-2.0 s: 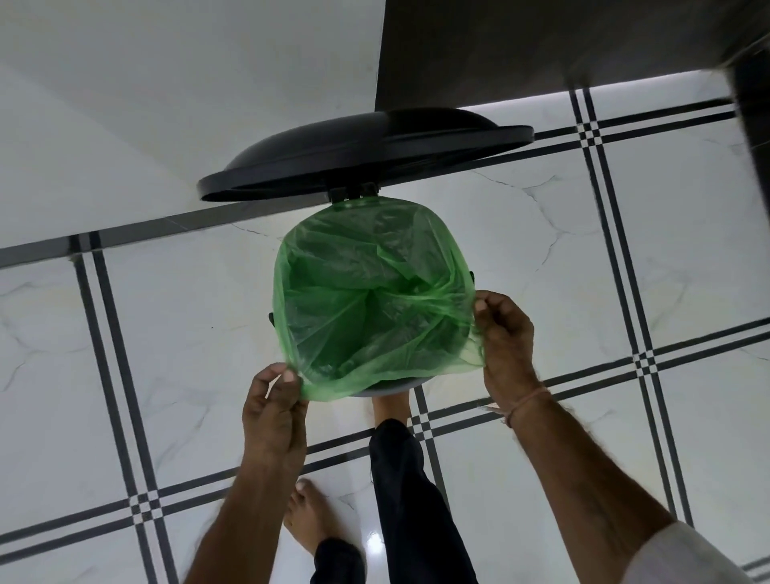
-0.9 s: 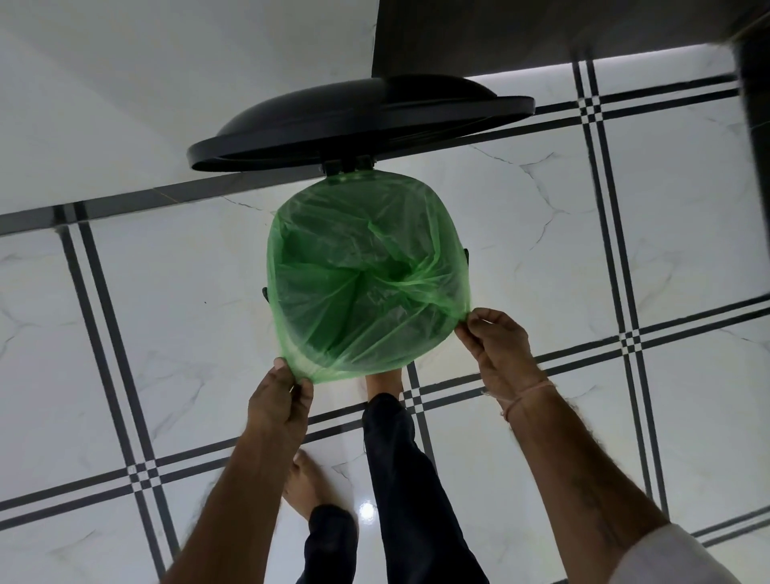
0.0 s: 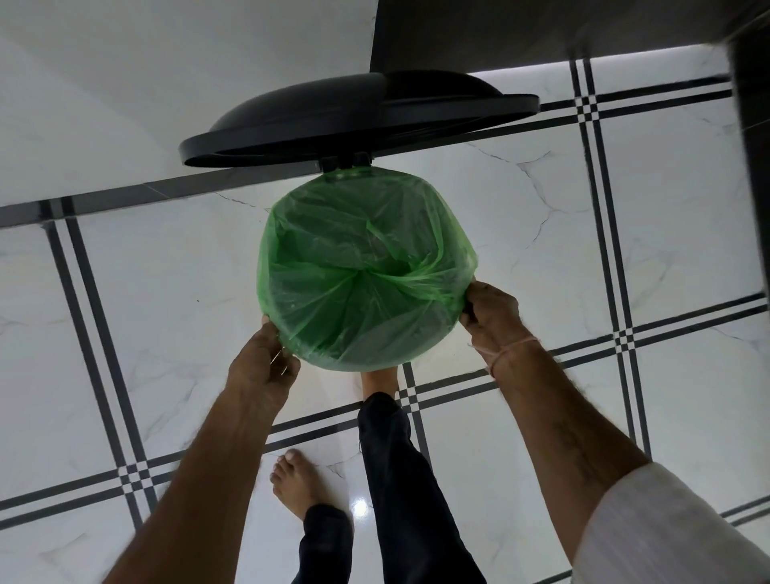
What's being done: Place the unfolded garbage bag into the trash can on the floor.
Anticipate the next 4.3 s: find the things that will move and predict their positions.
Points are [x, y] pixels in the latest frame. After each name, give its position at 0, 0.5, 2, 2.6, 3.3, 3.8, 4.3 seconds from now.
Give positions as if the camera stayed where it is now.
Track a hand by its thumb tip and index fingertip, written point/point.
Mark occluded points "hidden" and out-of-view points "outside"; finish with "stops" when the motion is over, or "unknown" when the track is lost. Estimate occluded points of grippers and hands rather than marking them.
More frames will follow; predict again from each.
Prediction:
green garbage bag: [366, 270] [365, 269] [366, 269] [363, 268] [364, 264] [353, 261] [366, 262]
left hand: [282, 320]/[285, 324] [263, 311]/[287, 311] [287, 326]/[297, 317] [250, 318]/[288, 306] [251, 298]/[304, 300] [255, 297]/[295, 305] [263, 291]/[297, 310]
right hand: [463, 291]/[461, 293] [472, 276]/[455, 276] [457, 285]/[441, 283] [487, 276]/[445, 279] [336, 268]/[352, 241] unknown

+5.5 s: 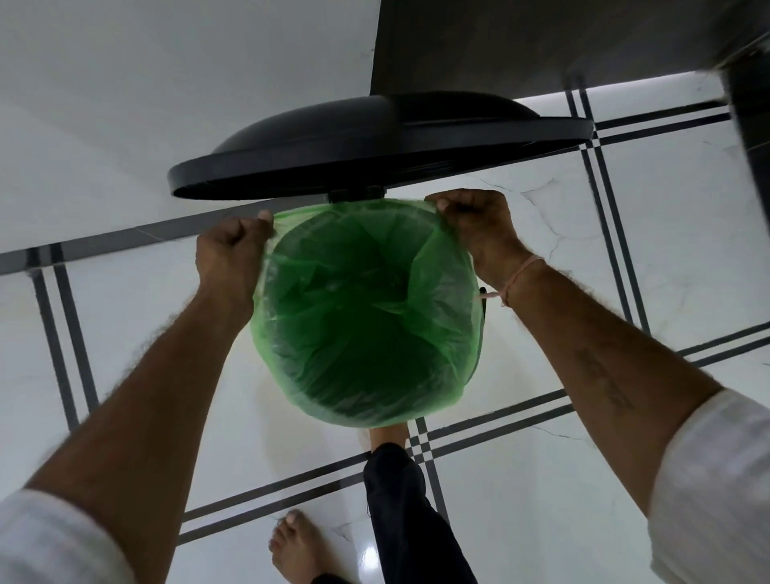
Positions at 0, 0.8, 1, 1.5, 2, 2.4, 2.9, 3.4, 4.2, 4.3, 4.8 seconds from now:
left hand: [271, 212]/[271, 243] [262, 328]/[272, 323] [268, 344]/[269, 332] [283, 377]/[289, 355] [294, 385]/[299, 381] [284, 393]/[288, 376] [271, 357]/[293, 339] [301, 380]/[312, 374] [266, 373]/[302, 367] [266, 367]/[304, 359] [264, 364]/[284, 366]
right hand: [439, 210]/[429, 207] [476, 261]/[466, 264] [479, 283]/[479, 284] [495, 320]/[488, 304] [485, 337]/[482, 324] [494, 337]/[478, 325] [498, 308]/[466, 316] [486, 343]/[458, 347] [491, 334]/[464, 341] [490, 332]/[463, 339] [497, 328]/[464, 329]

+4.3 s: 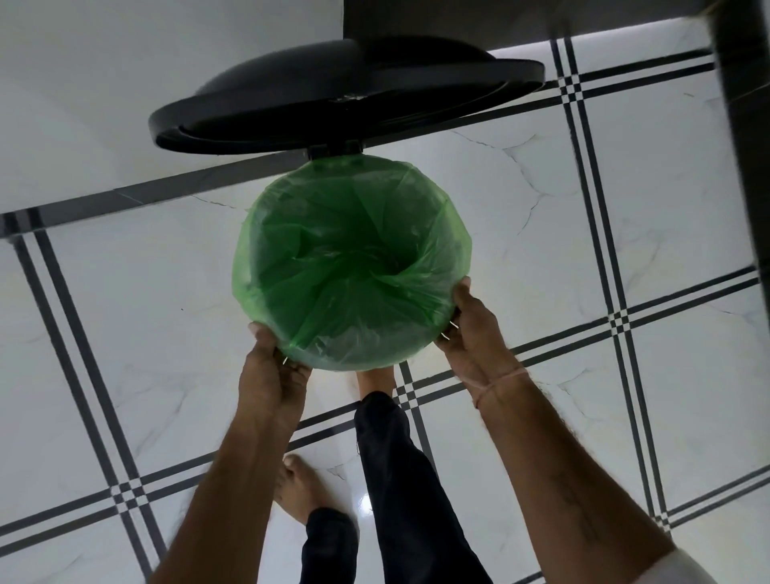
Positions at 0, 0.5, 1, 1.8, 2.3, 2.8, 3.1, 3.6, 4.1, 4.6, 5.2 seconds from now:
left hand: [254, 320]/[291, 312] [252, 318]/[272, 321] [215, 288]/[232, 301] [260, 172]/[267, 200] [271, 158]/[284, 190] [231, 269]/[238, 286] [215, 290]/[253, 294] [278, 341]/[299, 333] [276, 331]/[298, 329] [284, 331]/[290, 322] [280, 323]/[281, 315]
right hand: [464, 283]/[440, 290] [472, 279]/[441, 282] [491, 247]/[479, 260] [425, 141]/[425, 169] [406, 142]/[405, 176] [484, 237]/[463, 253] [492, 248]/[467, 268] [457, 305]/[433, 305] [465, 300]/[436, 302] [467, 285]/[439, 289] [451, 290]/[435, 290]

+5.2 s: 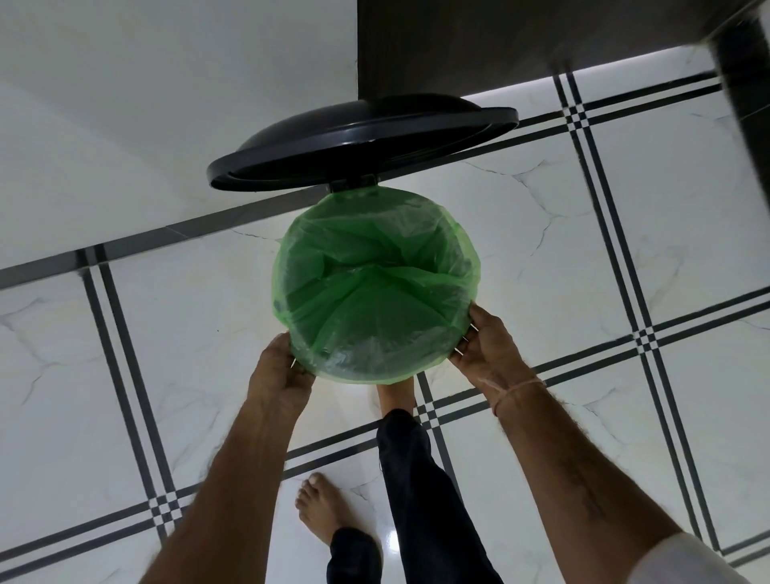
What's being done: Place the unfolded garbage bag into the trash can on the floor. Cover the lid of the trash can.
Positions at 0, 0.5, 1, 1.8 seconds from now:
green garbage bag: [375, 284] [374, 283] [375, 285] [378, 319]
black trash can lid: [362, 142] [362, 142] [362, 142] [367, 171]
left hand: [306, 337]/[307, 330] [286, 329]/[307, 325] [274, 319]/[298, 320] [247, 179]/[254, 181]
right hand: [463, 305]/[449, 306] [473, 296]/[456, 299] [483, 285]/[460, 294] [500, 148]/[490, 125]

